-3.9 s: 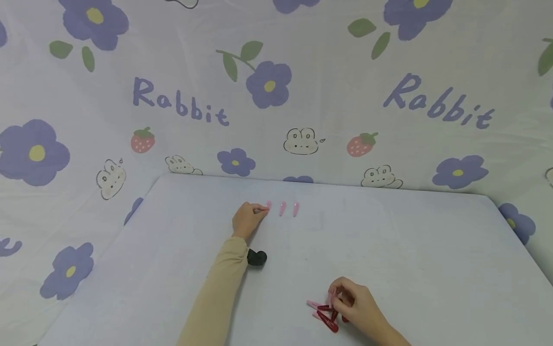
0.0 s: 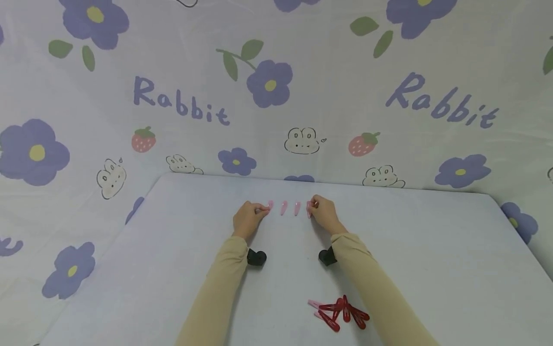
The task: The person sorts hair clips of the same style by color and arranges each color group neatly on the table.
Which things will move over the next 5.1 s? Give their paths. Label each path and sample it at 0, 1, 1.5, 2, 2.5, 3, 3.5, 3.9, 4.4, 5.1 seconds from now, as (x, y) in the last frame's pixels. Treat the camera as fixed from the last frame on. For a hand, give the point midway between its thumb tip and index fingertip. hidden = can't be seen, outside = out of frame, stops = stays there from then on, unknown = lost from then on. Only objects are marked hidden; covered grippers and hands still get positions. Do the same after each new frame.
right hand: (311, 203) (313, 203) (313, 207) (313, 208) (313, 208) (315, 208) (320, 205) (325, 214) (327, 246) (316, 281)

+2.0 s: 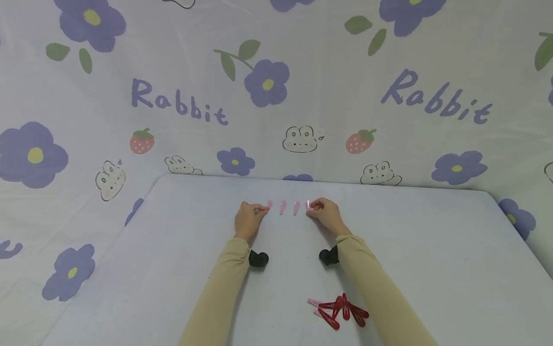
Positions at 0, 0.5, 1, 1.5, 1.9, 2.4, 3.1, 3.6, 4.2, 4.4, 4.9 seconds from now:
right hand: (312, 206) (312, 206) (314, 206) (318, 203) (323, 211) (326, 242) (317, 277) (314, 289) (313, 295) (314, 296) (314, 289)

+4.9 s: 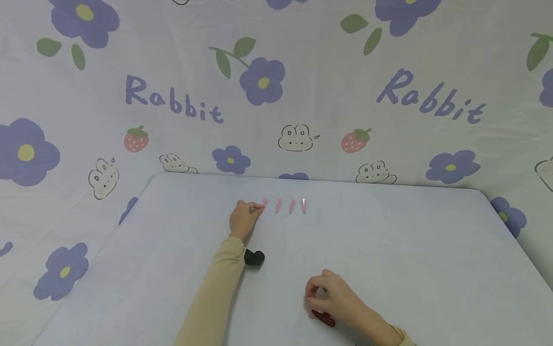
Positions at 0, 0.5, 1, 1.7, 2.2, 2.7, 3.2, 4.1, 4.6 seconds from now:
pink snap hair clip: (308, 302) (308, 300) (308, 290) (318, 278) (323, 269) (325, 242) (321, 224) (317, 207) (319, 206)
right hand: (309, 288) (312, 283) (312, 276) (317, 266) (322, 256) (324, 233) (321, 217) (318, 202) (320, 202)

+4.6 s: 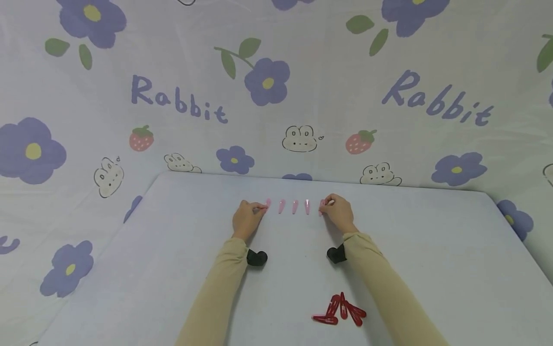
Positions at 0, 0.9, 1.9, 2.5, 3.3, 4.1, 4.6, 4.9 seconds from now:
right hand: (324, 203) (322, 204) (325, 204) (322, 208) (315, 269) (316, 305) (321, 306) (321, 307)

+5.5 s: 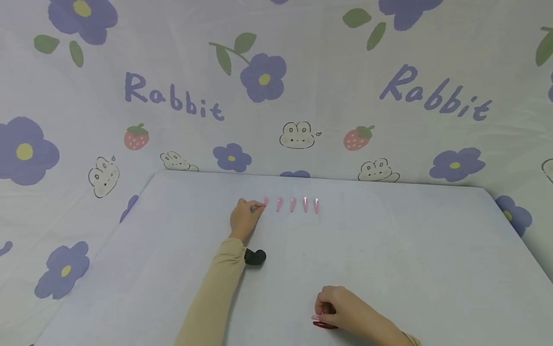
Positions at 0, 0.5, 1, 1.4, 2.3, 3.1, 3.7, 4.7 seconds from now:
pink snap hair clip: (317, 317) (315, 308) (320, 313) (316, 303) (322, 290) (334, 243) (332, 215) (327, 204)
right hand: (320, 303) (315, 296) (325, 296) (317, 293) (322, 277) (336, 235) (333, 209) (329, 200)

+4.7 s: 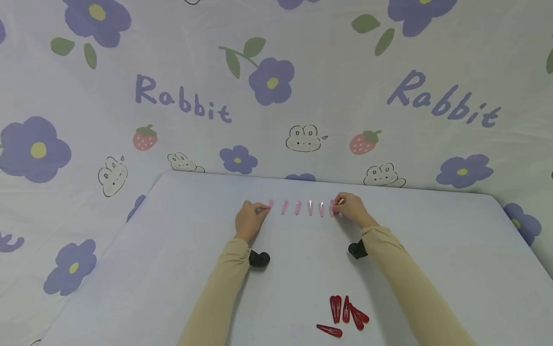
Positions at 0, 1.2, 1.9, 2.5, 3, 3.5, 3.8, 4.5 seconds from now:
left hand: (275, 206) (275, 206) (276, 206) (276, 205) (276, 210) (281, 225) (310, 251) (336, 280)
right hand: (335, 204) (336, 206) (338, 205) (331, 226) (336, 265) (340, 281) (340, 285) (341, 287)

